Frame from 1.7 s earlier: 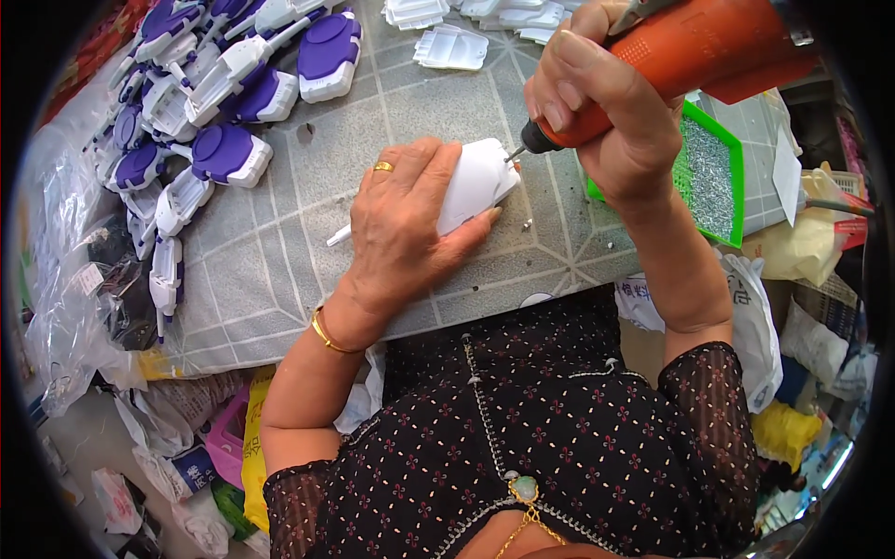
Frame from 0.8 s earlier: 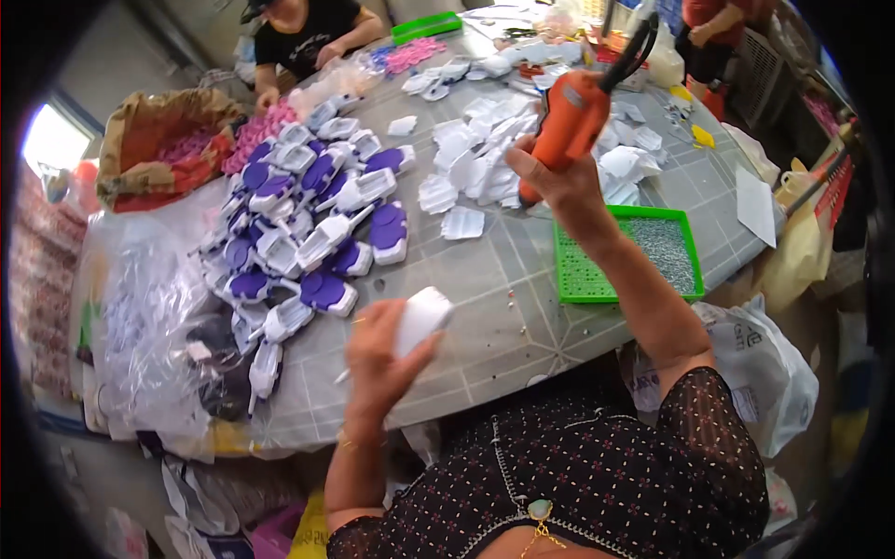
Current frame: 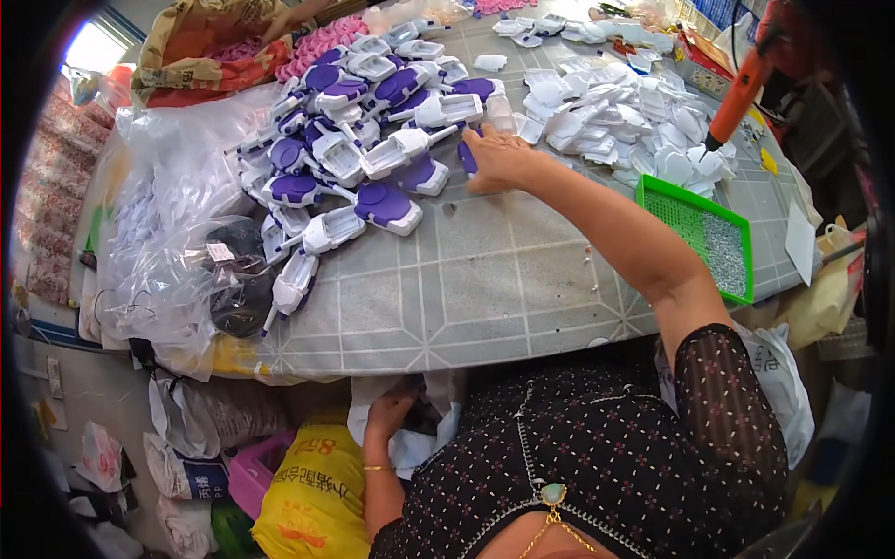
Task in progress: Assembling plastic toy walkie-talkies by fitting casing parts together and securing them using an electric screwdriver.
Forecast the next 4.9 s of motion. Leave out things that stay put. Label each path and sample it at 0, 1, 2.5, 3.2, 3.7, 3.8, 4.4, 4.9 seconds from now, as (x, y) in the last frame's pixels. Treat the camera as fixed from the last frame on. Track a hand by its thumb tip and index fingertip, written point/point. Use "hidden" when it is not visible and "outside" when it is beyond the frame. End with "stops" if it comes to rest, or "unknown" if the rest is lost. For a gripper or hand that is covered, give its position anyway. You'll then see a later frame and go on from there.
orange electric screwdriver: (738, 95) (738, 95) (738, 95) (738, 95) (738, 95) (738, 95) (738, 95) (707, 147)
white and purple toy walkie-talkie: (473, 151) (488, 222) (510, 221) (522, 221) (526, 205) (537, 214) (541, 251) (541, 254)
white plastic battery cover: hidden hidden (526, 244) (532, 239) (543, 214) (554, 222) (556, 244) (556, 248)
left hand: (410, 405)/(406, 398) (481, 223)/(494, 201) (462, 214)/(510, 194) (483, 207)/(527, 195) (517, 238)/(532, 232) (532, 266)/(520, 232) (549, 273)/(538, 227) (550, 277)/(539, 228)
right hand: (467, 188)/(469, 142) (657, 295)/(649, 283) (544, 285)/(531, 242) (542, 281)/(537, 228) (546, 244)/(537, 199) (558, 250)/(547, 212) (732, 255)/(766, 220) (656, 149)/(655, 137)

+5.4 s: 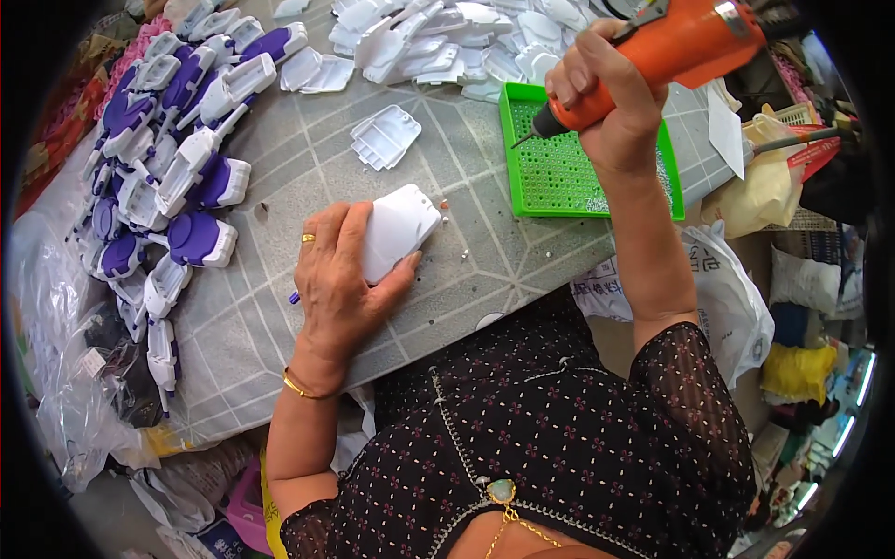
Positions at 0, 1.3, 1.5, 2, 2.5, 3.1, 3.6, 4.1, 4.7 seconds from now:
orange electric screwdriver: (654, 59) (657, 73) (660, 65) (633, 77) (669, 74) (658, 70) (563, 105) (525, 111) (506, 116)
right hand: (596, 45)/(593, 37) (586, 65)/(586, 64) (596, 47)/(601, 50) (554, 43)/(547, 47) (615, 58)/(616, 61) (606, 58)/(603, 63) (520, 86)/(481, 88) (449, 91)/(457, 91) (432, 104)/(459, 119)

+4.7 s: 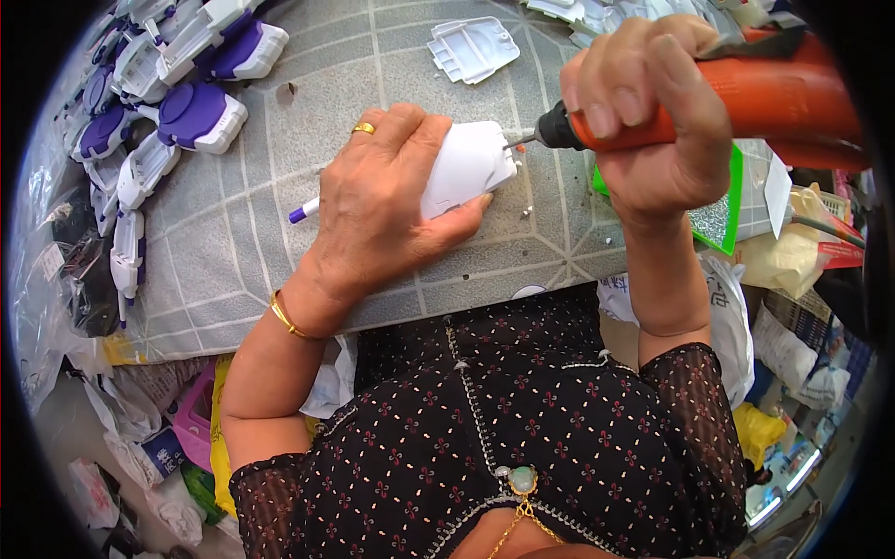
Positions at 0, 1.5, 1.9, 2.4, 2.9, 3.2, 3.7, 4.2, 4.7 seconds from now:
white and purple toy walkie-talkie: outside outside outside (277, 32) (320, 77) (317, 73) (315, 73) (305, 82) (309, 96)
white plastic battery cover: hidden hidden hidden hidden outside outside (352, 44) (338, 107) (339, 129)
white plastic battery cover: hidden outside (420, 7) stops
left hand: (461, 194)/(445, 125) (312, 309)/(298, 297) (326, 380)/(324, 368) (199, 143)/(271, 96) (249, 47)/(361, 18) (234, 56)/(330, 19) (235, 52)/(319, 7) (229, 52)/(337, 3) (232, 55)/(343, 19)
right hand: (641, 33)/(646, 66) (416, 29)/(419, 7) outside (318, 79)/(348, 44) outside outside (370, 85)/(338, 8) (378, 166)/(324, 66) (380, 195)/(331, 112)

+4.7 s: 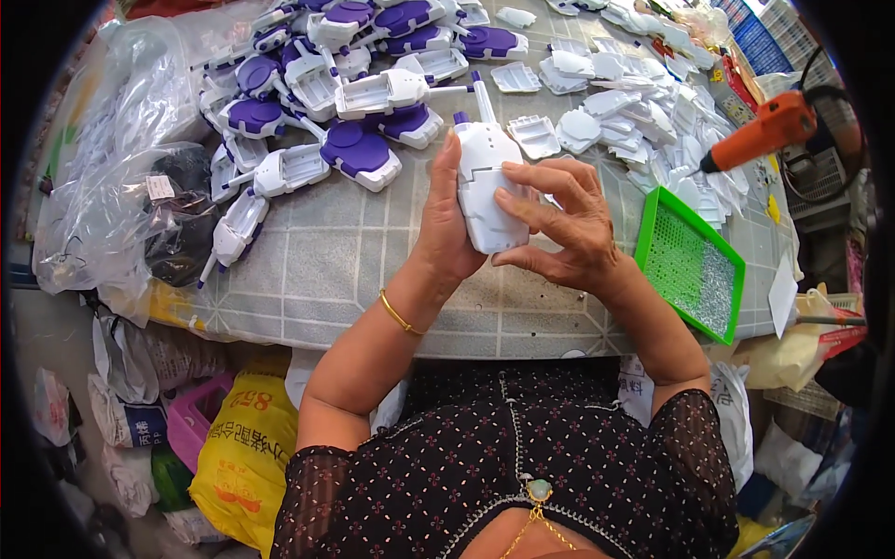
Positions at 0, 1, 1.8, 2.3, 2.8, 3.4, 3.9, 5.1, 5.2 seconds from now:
orange electric screwdriver: (759, 134) (759, 134) (777, 176) (772, 208) (766, 199) (759, 192) (797, 198) (711, 206) (711, 207)
white and purple toy walkie-talkie: (491, 186) (501, 189) (555, 256) (539, 256) (547, 255) (549, 254) (547, 260) (541, 253) (541, 253)
white plastic battery cover: (495, 211) (523, 192) (572, 255) (555, 254) (563, 253) (564, 252) (564, 258) (557, 250) (556, 249)
left hand: (432, 131)/(504, 139) (474, 226)/(431, 207) (558, 286)/(566, 228) (542, 282)/(550, 223) (551, 286)/(556, 222) stops
right hand: (502, 260)/(498, 200) (545, 221)/(535, 168) (736, 174)/(746, 138) (730, 178)/(732, 179) (733, 169)/(732, 172) (727, 167)/(729, 173) (760, 177)/(753, 181) (681, 186)/(671, 192) (680, 187)/(669, 193)

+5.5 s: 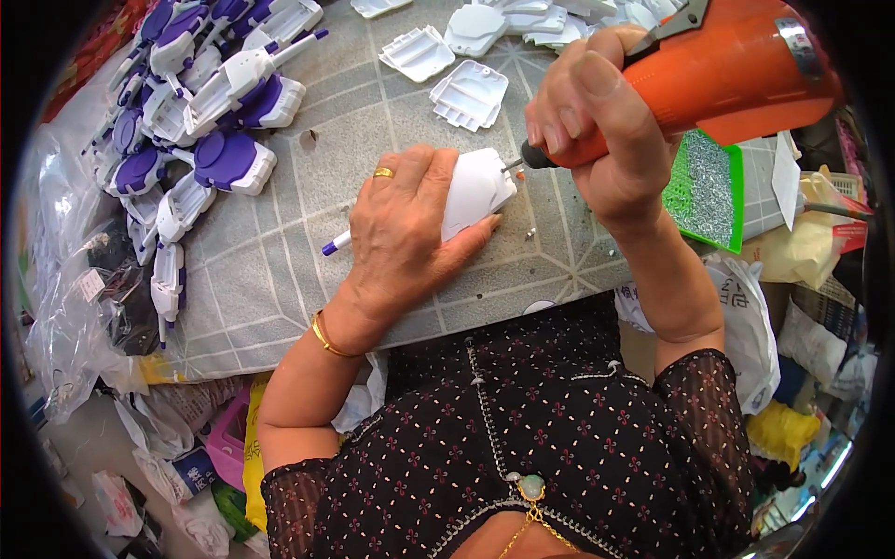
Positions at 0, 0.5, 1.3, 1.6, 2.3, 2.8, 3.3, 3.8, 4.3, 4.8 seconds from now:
white and purple toy walkie-talkie: (456, 197) (450, 180) (275, 396) (335, 340) hidden hidden hidden hidden hidden hidden
white and purple toy walkie-talkie: (227, 87) (227, 87) (227, 87) (227, 87) (249, 70) (259, 78) (350, 163) (390, 213) (403, 232) (412, 228)
left hand: (482, 222)/(454, 156) (476, 210)/(445, 144) (251, 397)/(285, 360) (305, 344)/(327, 335) (355, 336)/(333, 309) (362, 293)/(348, 272) (386, 321)/(389, 302) (398, 372)/(365, 337) (428, 271)/(371, 186) (438, 268)/(387, 192)
right hand: (589, 63)/(602, 97) (505, 90)/(550, 88) (515, 150)/(515, 75) (371, 213)/(325, 198) (262, 103)/(224, 96) (284, 95)/(251, 81) (400, 197)/(367, 190) (447, 216)/(437, 221) (450, 234)/(450, 223) (460, 220)/(460, 216)

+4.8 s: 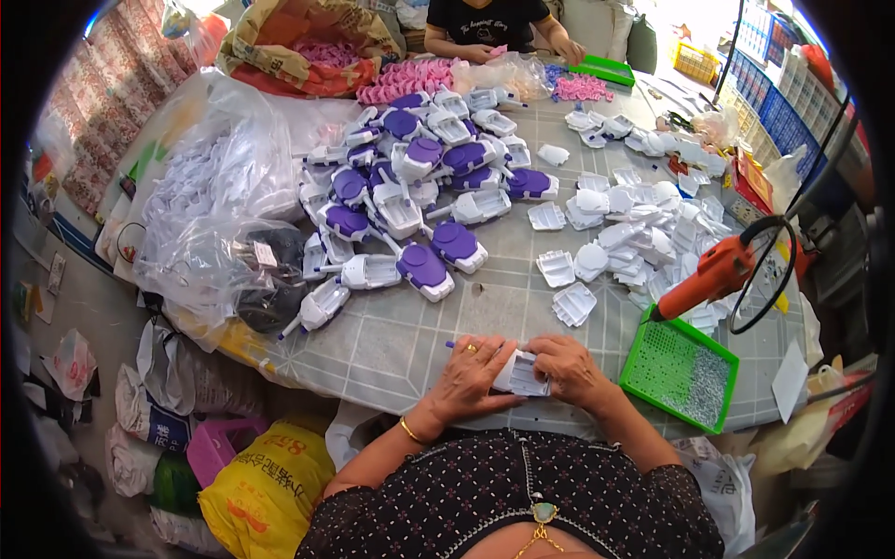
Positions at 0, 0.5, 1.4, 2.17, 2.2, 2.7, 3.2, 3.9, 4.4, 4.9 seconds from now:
orange electric screwdriver: (705, 279) (705, 279) (735, 282) (727, 287) (727, 287) (718, 283) (741, 295) (731, 288) stops
white and purple toy walkie-talkie: (513, 370) (509, 372) (514, 368) (543, 360) stops
white plastic battery cover: (573, 303) (573, 303) (573, 303) (573, 303) (573, 303) (573, 303) (573, 303) (575, 305) (561, 352) (559, 354)
left hand: (518, 398)/(512, 344) (515, 398)/(507, 348) (511, 395)/(508, 345) (536, 386)/(534, 337) (536, 386)/(534, 337) (536, 387)/(534, 337) (537, 368)/(536, 315) (560, 325)/(559, 316) (535, 388)/(535, 333) (536, 385)/(538, 333)
right hand: (541, 377)/(543, 373) (669, 335)/(670, 331) (699, 273)/(706, 270) (691, 277)/(699, 280) (690, 277)/(698, 279) (683, 275)/(692, 278) (713, 283)/(716, 290) (597, 305)/(594, 285) (587, 361)/(571, 345) (576, 380)/(560, 346)

